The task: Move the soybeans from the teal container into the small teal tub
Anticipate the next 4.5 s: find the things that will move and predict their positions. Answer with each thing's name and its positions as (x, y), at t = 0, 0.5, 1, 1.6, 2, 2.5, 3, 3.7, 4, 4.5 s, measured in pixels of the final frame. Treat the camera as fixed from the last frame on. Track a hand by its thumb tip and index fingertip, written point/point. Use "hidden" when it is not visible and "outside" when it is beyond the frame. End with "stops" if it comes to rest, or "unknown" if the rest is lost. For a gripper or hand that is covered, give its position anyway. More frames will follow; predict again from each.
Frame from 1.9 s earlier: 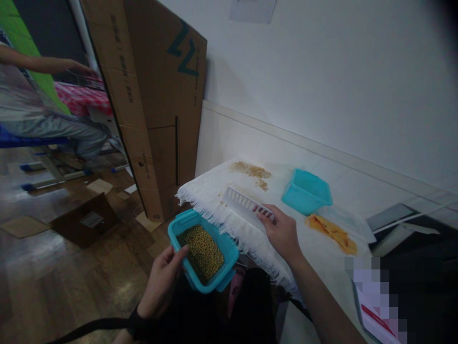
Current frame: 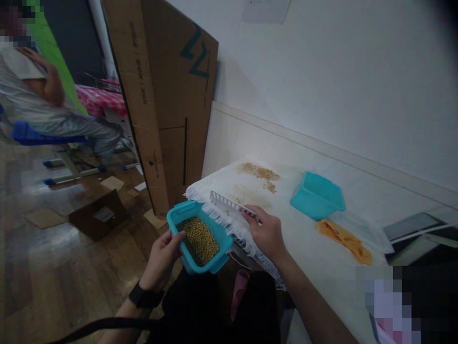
teal container of beans: (200, 239) (202, 243) (208, 251) (208, 252) (208, 251) (209, 251) stops
white slotted scraper: (234, 210) (257, 201) (255, 203) (256, 206) (254, 208) (253, 212) (248, 217) (242, 199) (249, 194) (286, 194)
left hand: (185, 233)/(187, 236) (188, 239)/(189, 242) (194, 244)/(195, 245) (194, 245)/(195, 247) (194, 245)/(195, 248) (194, 246)/(193, 250) (196, 246)/(196, 248) stops
right hand: (247, 215)/(241, 209) (268, 208)/(266, 202) (267, 208)/(265, 203) (268, 213)/(266, 207) (267, 216)/(266, 210) (266, 218)/(264, 213) (262, 223)/(258, 218) (252, 198)/(252, 196) (261, 194)/(261, 191) (296, 195)/(297, 191)

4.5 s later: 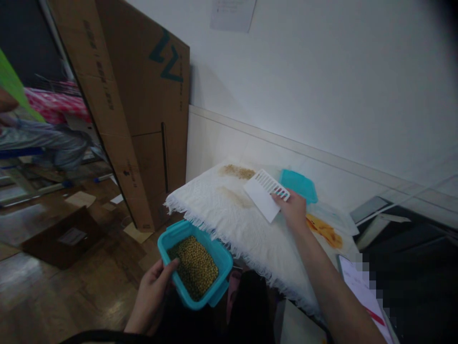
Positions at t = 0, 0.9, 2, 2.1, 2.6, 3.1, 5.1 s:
white slotted scraper: (266, 194) (230, 187) (218, 177) (223, 178) (224, 199) (210, 177) (226, 170)
right hand: (274, 194)/(275, 190) (234, 197)/(231, 189) (226, 185)/(224, 179) (231, 184)/(231, 180) (235, 196)/(234, 193) (220, 177)/(220, 173) (229, 160)/(232, 160)

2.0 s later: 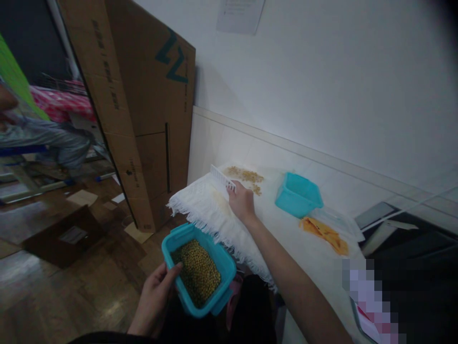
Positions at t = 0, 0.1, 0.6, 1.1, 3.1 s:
teal container of beans: (198, 270) (198, 271) (203, 272) (207, 274) hidden
white slotted scraper: (223, 180) (228, 181) (228, 202) (215, 179) (229, 172)
left hand: (182, 264)/(184, 260) (182, 264)/(185, 261) (186, 264)/(189, 262) (189, 267)/(193, 265) unknown
right hand: (231, 188)/(229, 182) (236, 187)/(236, 183) (240, 200)/(239, 196) (224, 179)/(224, 175) (233, 162)/(235, 163)

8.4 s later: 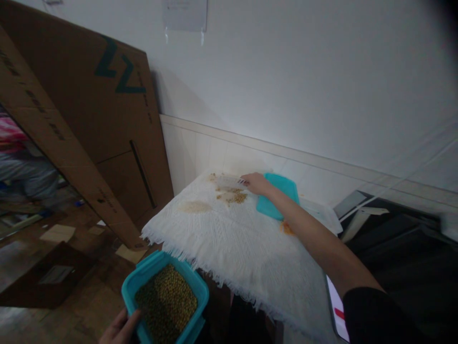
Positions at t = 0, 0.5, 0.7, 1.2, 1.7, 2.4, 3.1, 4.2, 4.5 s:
white slotted scraper: (230, 182) (232, 188) (230, 191) (231, 198) (237, 193) (231, 209) (260, 206) (234, 204) (238, 214)
loose pile of soybeans: (232, 196) (233, 199) (231, 199) (232, 204) (234, 209) (234, 209) (234, 209) (233, 218) (235, 220)
right hand: (246, 186)/(242, 185) (246, 194)/(242, 191) (242, 200)/(240, 197) (241, 206)/(243, 207) (244, 192)/(243, 195) (238, 209)/(235, 208) (266, 210)/(265, 212) (247, 204)/(242, 203) (257, 214)/(249, 212)

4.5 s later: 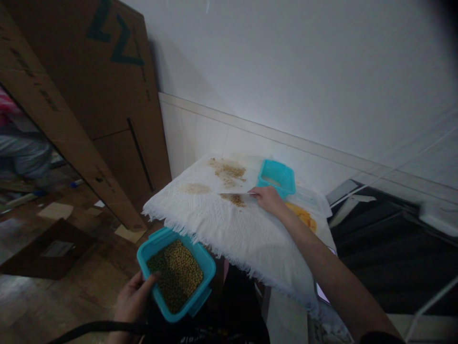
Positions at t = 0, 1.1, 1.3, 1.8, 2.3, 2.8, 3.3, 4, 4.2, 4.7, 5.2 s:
teal container of beans: (176, 272) (195, 285) (197, 285) (199, 288) stops
white slotted scraper: (237, 195) (265, 209) (255, 210) (250, 213) (254, 226) (247, 227) (246, 235) (240, 226) (241, 229) (256, 238) (259, 248)
loose pile of soybeans: (234, 200) (235, 210) (235, 210) (235, 212) (234, 214) (231, 217) (229, 219) stops
left hand: (163, 275)/(161, 268) (182, 282)/(182, 274) (185, 282)/(185, 277) (187, 285)/(186, 284) (188, 289)/(186, 292) (186, 289)/(182, 298) (187, 288)/(187, 288) (184, 286)/(187, 279) (184, 287)/(187, 278) (185, 287)/(186, 286) (187, 289)/(190, 277)
right hand: (255, 195)/(248, 194) (272, 219)/(272, 215) (265, 226)/(265, 221) (255, 226)/(255, 224) (259, 241)/(259, 240) (254, 238)/(252, 241) (252, 243)/(250, 247) (253, 236)/(249, 231) (254, 237)/(249, 232) (267, 244)/(264, 239) (273, 262)/(270, 253)

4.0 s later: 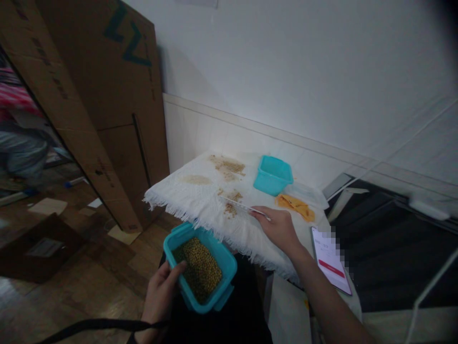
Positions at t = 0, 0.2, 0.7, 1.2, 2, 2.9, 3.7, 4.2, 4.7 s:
teal container of beans: (200, 268) (201, 268) (202, 268) (203, 267) (203, 266) (200, 266) (199, 262) (197, 261) (194, 260)
white slotted scraper: (241, 205) (243, 208) (257, 215) (261, 224) (254, 230) (259, 220) (245, 232) (244, 230) (241, 213)
left hand: (185, 263)/(188, 258) (186, 262)/(189, 257) (187, 263)/(188, 265) (189, 263)/(191, 255) (188, 261)/(191, 258) (186, 262)/(188, 262) (184, 260)/(185, 264) (183, 260)/(182, 266) (180, 258)/(180, 261)
right hand: (255, 213)/(250, 210) (256, 214)/(251, 211) (268, 219)/(265, 217) (275, 234)/(272, 230) (271, 242)/(268, 238) (272, 228)/(270, 225) (259, 244)/(257, 241) (257, 241)/(254, 238) (250, 224)/(249, 221)

